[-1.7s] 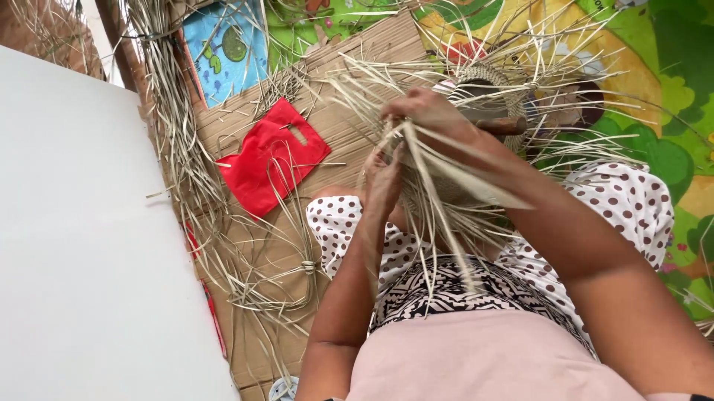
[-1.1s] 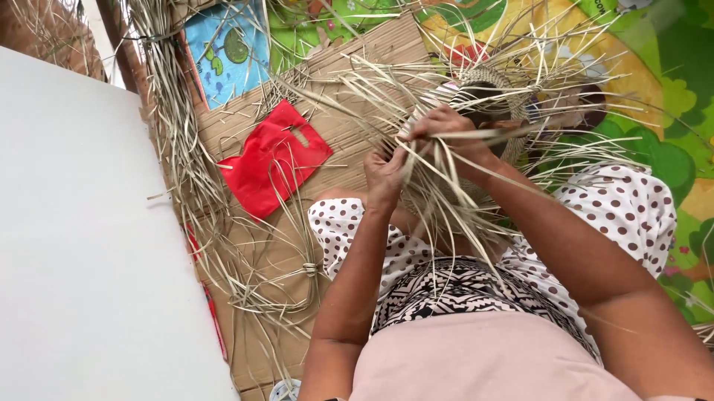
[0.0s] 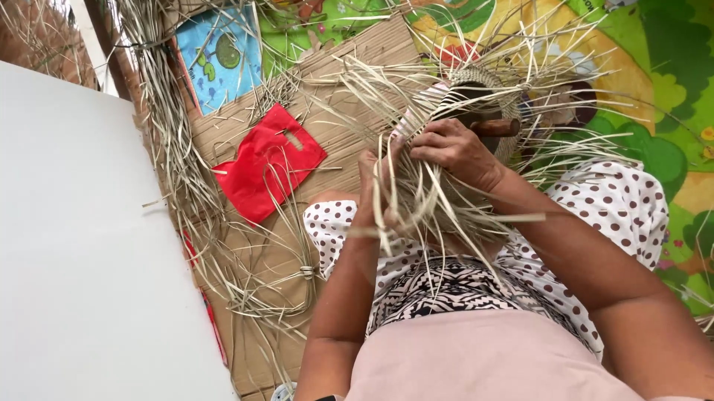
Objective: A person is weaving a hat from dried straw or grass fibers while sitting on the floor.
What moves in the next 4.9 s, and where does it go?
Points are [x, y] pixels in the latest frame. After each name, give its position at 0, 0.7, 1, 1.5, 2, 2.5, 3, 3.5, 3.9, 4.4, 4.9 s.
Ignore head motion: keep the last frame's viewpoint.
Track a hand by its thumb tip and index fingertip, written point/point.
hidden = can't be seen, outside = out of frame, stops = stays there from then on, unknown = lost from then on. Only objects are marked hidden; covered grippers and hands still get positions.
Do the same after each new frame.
left hand: [400, 139]/[400, 147] [405, 147]/[406, 144] [402, 141]/[403, 139] [408, 142]/[406, 142] [408, 146]/[401, 134] [404, 139]/[402, 139] [403, 127]/[406, 134] [404, 132]/[403, 136] [406, 131]/[404, 130] [408, 133]/[404, 134] [411, 129]/[408, 129]
right hand: [416, 152]/[412, 154] [398, 127]/[400, 122] [399, 133]/[402, 127] [390, 110]/[381, 104] [412, 139]/[410, 137] [402, 124]/[404, 116] [399, 122]/[403, 125] [409, 127]/[408, 127] [403, 120]/[404, 114] [422, 136]/[418, 133] [401, 113]/[399, 109]

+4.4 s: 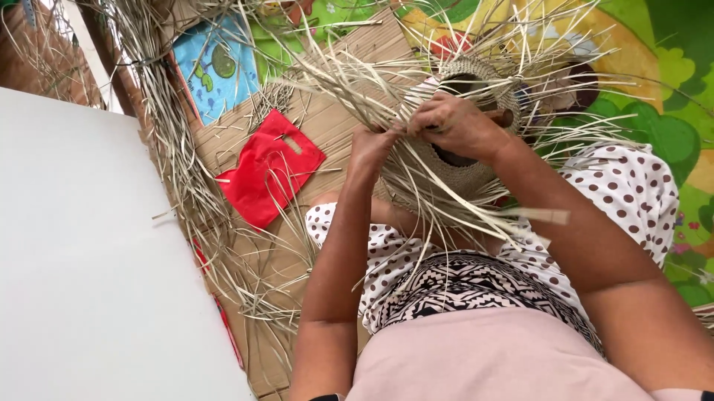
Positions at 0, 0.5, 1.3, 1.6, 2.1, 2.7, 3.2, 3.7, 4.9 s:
left hand: [401, 131]/[398, 133] [404, 127]/[402, 127] [414, 130]/[412, 124] [416, 121]/[409, 120] [417, 122]/[412, 120] [419, 120]/[412, 115] [420, 120]/[414, 109] [420, 113]/[416, 111] [416, 120]/[413, 112]
right hand: [416, 134]/[412, 131] [392, 113]/[389, 108] [402, 106]/[396, 103] [416, 118]/[411, 110] [437, 128]/[428, 125] [420, 107]/[420, 103] [424, 103]/[428, 101] [428, 108]/[423, 103] [415, 94]/[418, 92]

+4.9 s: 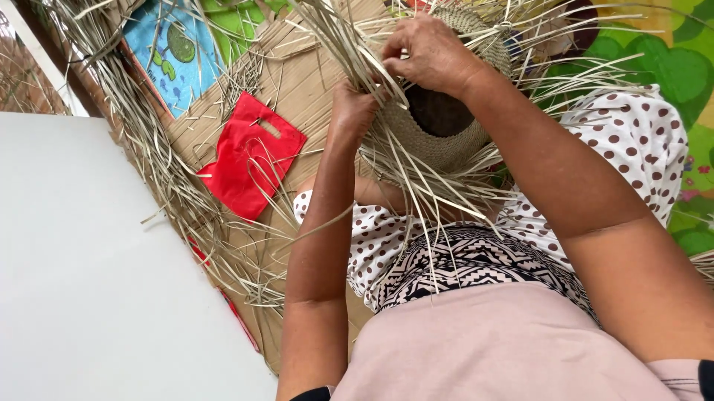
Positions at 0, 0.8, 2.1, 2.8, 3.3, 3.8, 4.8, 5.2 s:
partly woven straw hat on a form with a wooden handle: [444, 91] [445, 98] [435, 99] [427, 91] stops
left hand: [391, 92]/[387, 84] [394, 89]/[389, 90] [393, 89]/[385, 89] [293, 57]/[301, 57] [396, 103]/[378, 107] [396, 118]/[381, 127] [398, 96]/[392, 98] [400, 91]/[388, 103]
right hand: [386, 63]/[389, 60] [432, 82]/[425, 76] unknown

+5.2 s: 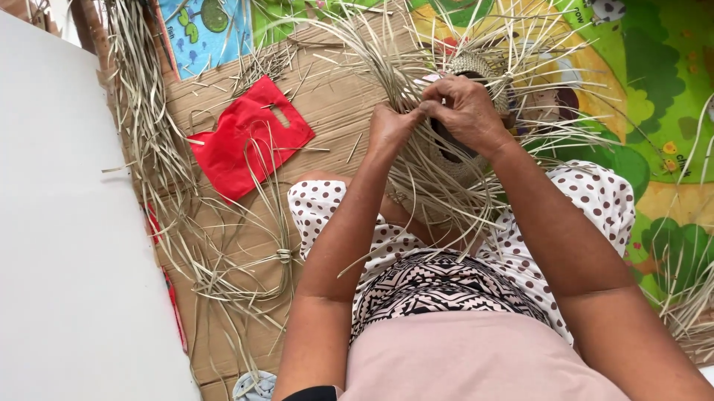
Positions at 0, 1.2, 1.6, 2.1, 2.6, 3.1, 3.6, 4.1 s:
partly woven straw hat on a form with a wooden handle: [457, 125] [454, 126] [447, 129] stops
left hand: [432, 115]/[414, 122] [378, 163]/[380, 157] [375, 162]/[379, 159] [377, 162]/[384, 162] [378, 161]/[384, 154] [378, 162]/[381, 158] [375, 153]/[377, 152] [381, 155]/[381, 157]
right hand: [419, 110]/[419, 105] [453, 138]/[446, 127] [430, 164]/[424, 130] [372, 153]/[379, 148] [372, 146]/[378, 151] [365, 131]/[364, 139] [389, 151]/[387, 158] [391, 153]/[393, 153]

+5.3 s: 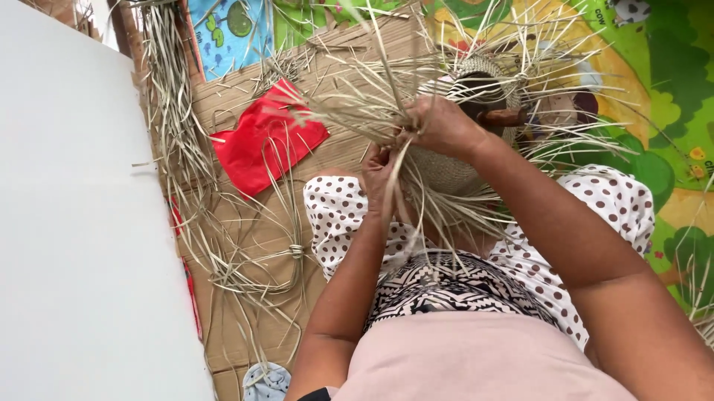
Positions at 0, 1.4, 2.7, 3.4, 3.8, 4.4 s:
left hand: [405, 142]/[399, 134] [396, 149]/[404, 145] [418, 135]/[414, 138] [411, 132]/[407, 134] [414, 136]/[407, 135] [415, 134]/[413, 134]
right hand: [403, 137]/[410, 132] [415, 130]/[413, 131] [415, 124]/[420, 126] [427, 138]/[420, 141] [407, 127]/[409, 126] [392, 118]/[393, 114]

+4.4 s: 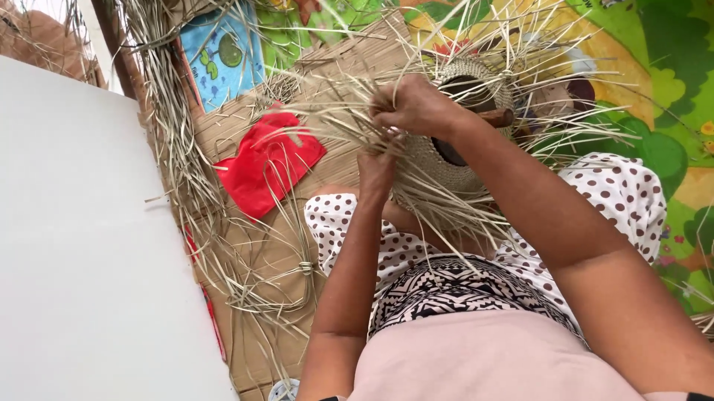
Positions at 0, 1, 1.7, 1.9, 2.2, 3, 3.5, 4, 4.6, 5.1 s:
left hand: [405, 140]/[404, 140] [402, 130]/[400, 137] [405, 129]/[399, 129] [401, 131]/[398, 128] [405, 128]/[403, 128] [407, 129]/[401, 129] [408, 132]/[404, 126] [412, 127]/[405, 127] [412, 126]/[406, 126] [414, 125]/[408, 121]
right hand: [379, 127]/[381, 123] [407, 124]/[403, 118] [407, 115]/[402, 114] [412, 126]/[411, 128] [394, 111]/[387, 106] [402, 112]/[400, 108] [411, 117]/[408, 110] [415, 123]/[412, 119] [406, 103]/[406, 103] [419, 102]/[422, 104]

